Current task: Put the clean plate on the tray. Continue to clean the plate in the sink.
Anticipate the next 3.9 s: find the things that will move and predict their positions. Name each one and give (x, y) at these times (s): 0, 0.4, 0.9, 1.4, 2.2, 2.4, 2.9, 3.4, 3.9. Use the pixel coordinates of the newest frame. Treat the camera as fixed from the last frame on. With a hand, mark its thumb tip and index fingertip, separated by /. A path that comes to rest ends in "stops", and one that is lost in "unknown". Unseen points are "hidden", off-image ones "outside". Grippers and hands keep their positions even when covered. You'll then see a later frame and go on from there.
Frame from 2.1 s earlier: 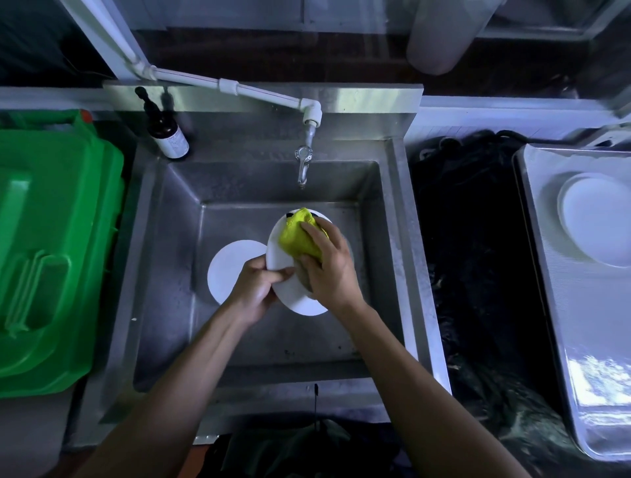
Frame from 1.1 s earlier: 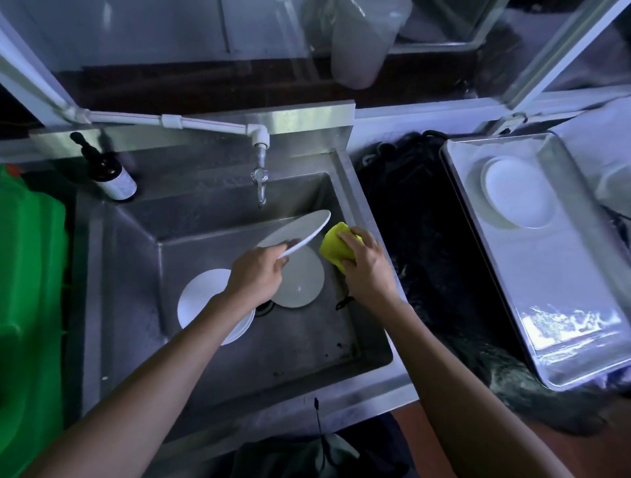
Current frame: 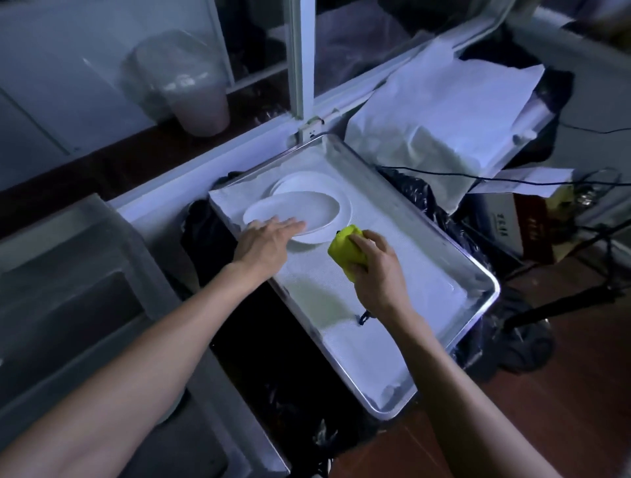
yellow cleaning cloth: (346, 250) (356, 245) (355, 251) (351, 254) (148, 291) (74, 336) (63, 384) (111, 370) (124, 372)
white plate: (292, 214) (309, 202) (310, 206) stops
left hand: (275, 236)/(303, 217) (301, 229)/(320, 210) (304, 242)/(321, 216) (307, 246)/(314, 232) (123, 353)/(139, 340) (60, 405)/(67, 387) (49, 439)/(60, 418) (106, 400)/(101, 389) (118, 394)/(111, 388)
right hand: (357, 270)/(351, 239) (365, 262)/(361, 235) (364, 270)/(358, 242) (361, 275)/(355, 245) (168, 310)/(149, 273) (95, 349)/(74, 317) (84, 393)/(64, 369) (127, 376)/(113, 360) (138, 377)/(127, 360)

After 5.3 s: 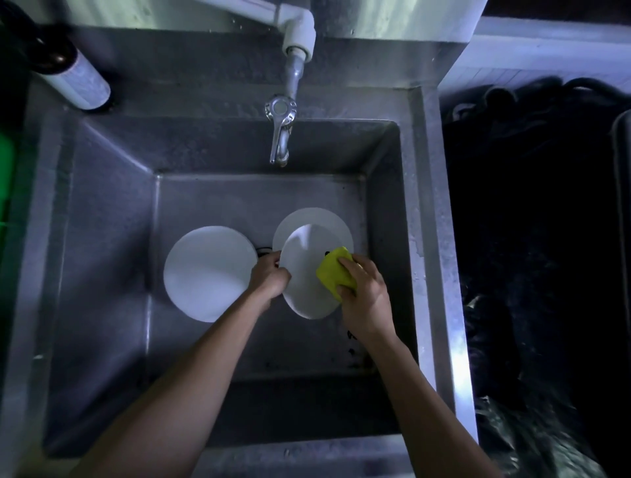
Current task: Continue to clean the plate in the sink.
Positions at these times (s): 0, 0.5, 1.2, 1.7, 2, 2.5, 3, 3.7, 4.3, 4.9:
yellow cleaning cloth: (335, 270) (300, 250) (278, 278) (315, 192) (359, 190) (366, 245) (291, 266) (353, 195) (260, 230) (251, 209)
white plate: (313, 271) (315, 268) (352, 278) (336, 291) (329, 266) (317, 246) (308, 231) (316, 262) (325, 270) (327, 276)
left hand: (285, 276)/(298, 261) (277, 299)/(284, 268) (289, 325)/(298, 297) (285, 341)/(292, 295) (283, 326)/(286, 286) (281, 301)/(279, 270) (271, 305)/(270, 266) (273, 325)/(278, 285) (272, 323)/(282, 286) (269, 331)/(280, 285)
right hand: (346, 292)/(342, 260) (321, 284)/(305, 238) (295, 311)/(281, 265) (341, 224)/(332, 180) (378, 225)/(376, 180) (377, 286)/(380, 239) (302, 311)/(307, 258) (368, 226)/(369, 183) (286, 268)/(271, 218) (281, 247)/(262, 196)

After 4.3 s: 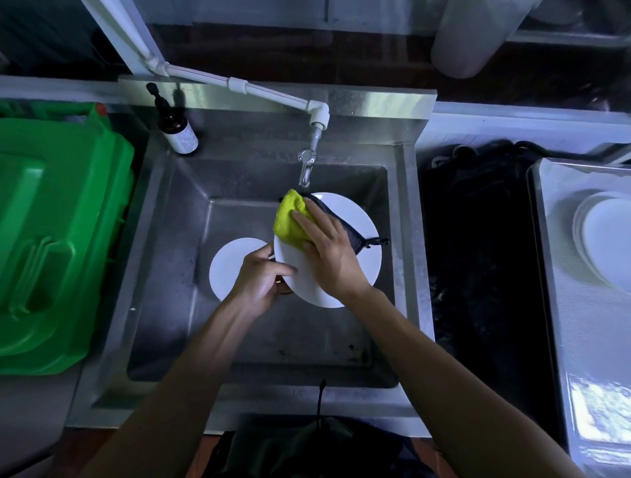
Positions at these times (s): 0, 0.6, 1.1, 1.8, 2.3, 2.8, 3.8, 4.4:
yellow cleaning cloth: (292, 219) (288, 207) (336, 197) (295, 244) (342, 241) (367, 232) (356, 225) (355, 228)
white plate: (328, 250) (329, 254) (319, 243) (308, 222) (315, 234) (313, 245) (318, 258) (326, 241)
left hand: (295, 275)/(302, 255) (293, 278)/(300, 255) (289, 271)/(294, 248) (283, 266)/(283, 239) (288, 273)/(288, 249) (278, 275)/(284, 258) (280, 253)/(295, 251) (282, 238)/(293, 259)
right hand: (305, 242)/(299, 213) (303, 229)/(294, 201) (348, 219)/(343, 189) (299, 272)/(303, 244) (344, 263)/(354, 237) (360, 241)/(386, 216) (349, 243)/(363, 201) (371, 245)/(368, 202)

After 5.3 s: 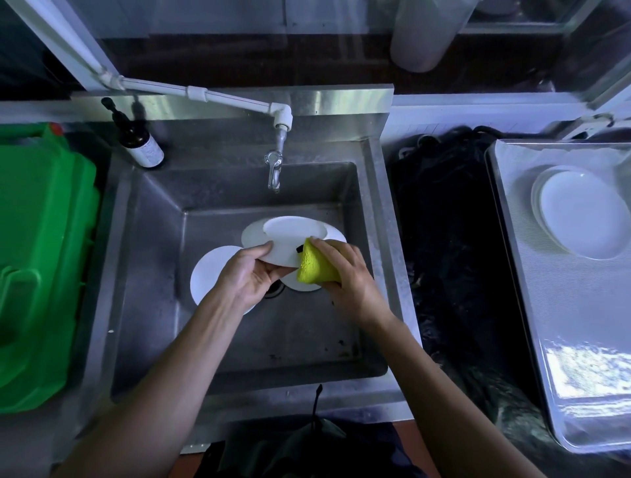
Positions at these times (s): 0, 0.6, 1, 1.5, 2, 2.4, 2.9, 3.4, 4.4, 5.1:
yellow cleaning cloth: (314, 262) (306, 248) (296, 248) (337, 227) (319, 206) (271, 225) (291, 216) (314, 236) (288, 258) (312, 224)
white plate: (293, 242) (286, 239) (288, 236) (288, 243) (309, 269) (309, 270) (299, 265) (294, 256) (263, 251) (269, 263)
left hand: (275, 245)/(283, 243) (278, 256)/(282, 246) (279, 257)/(285, 244) (273, 266)/(278, 253) (287, 291)/(293, 278) (290, 285)/(295, 274) (284, 283)/(290, 269) (282, 276)/(286, 264) (253, 266)/(260, 259) (242, 289)/(254, 276)
right hand: (322, 281)/(315, 237) (308, 260)/(313, 230) (300, 267)/(302, 237) (339, 240)/(344, 212) (324, 222)/(323, 192) (286, 244)/(270, 210) (299, 235)/(298, 204) (318, 253)/(322, 222) (294, 274)/(298, 243) (317, 234)/(322, 208)

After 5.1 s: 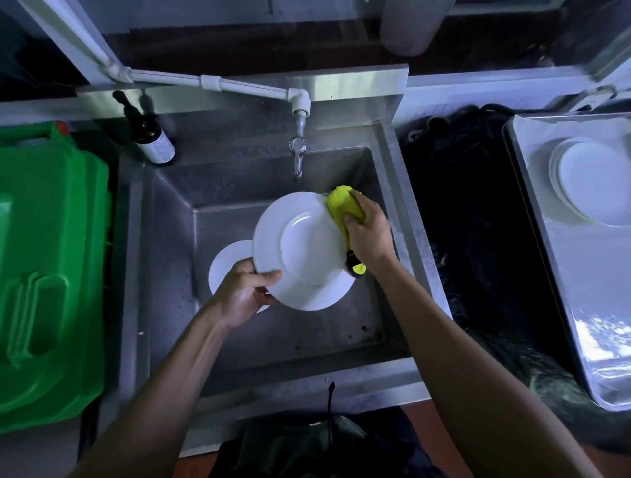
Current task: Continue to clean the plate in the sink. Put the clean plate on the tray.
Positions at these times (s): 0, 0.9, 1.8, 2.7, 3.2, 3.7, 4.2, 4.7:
yellow cleaning cloth: (343, 209) (347, 212) outside outside (629, 263) outside (491, 203) (344, 211)
white plate: (307, 250) (334, 233) (578, 165) (593, 182) (585, 182) stops
left hand: (283, 277)/(290, 265) (330, 252)/(334, 250) (574, 187)/(617, 183) (587, 208)/(621, 193) (566, 214)/(606, 201) (573, 219)/(566, 222) (404, 230)/(412, 224) (298, 248)/(305, 234)
right hand: (350, 218)/(351, 192) (354, 238)/(355, 197) outside outside (628, 282)/outside outside (490, 226)/(501, 190) (355, 232)/(347, 201)

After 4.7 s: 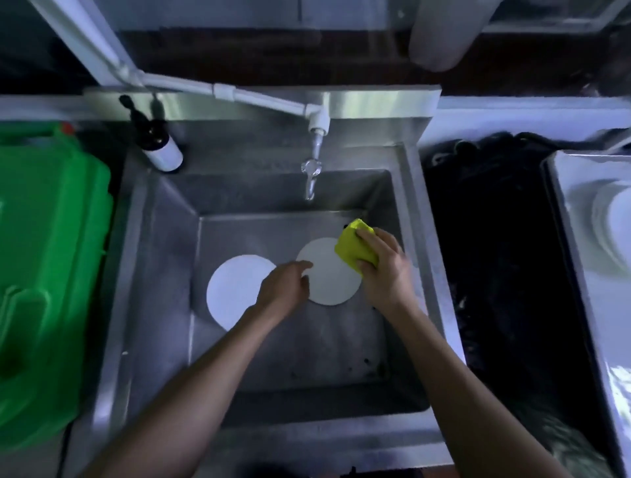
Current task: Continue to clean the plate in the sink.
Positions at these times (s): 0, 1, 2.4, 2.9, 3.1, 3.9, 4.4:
yellow cleaning cloth: (355, 244) (338, 246) (330, 285) (298, 287) (293, 288) (314, 236) (338, 264)
white plate: (327, 271) (327, 271) (323, 288) (322, 286) (328, 291) (312, 300) (306, 274)
left hand: (302, 276)/(310, 261) (300, 257)/(305, 256) (301, 303)/(300, 280) (287, 314)/(293, 285) (289, 319)/(297, 293) (280, 326)/(288, 295) (285, 310)/(286, 281)
right hand: (366, 269)/(360, 233) (348, 259)/(342, 237) (344, 305)/(332, 273) (318, 312)/(307, 282) (311, 313)/(297, 283) (331, 258)/(327, 227) (352, 292)/(350, 260)

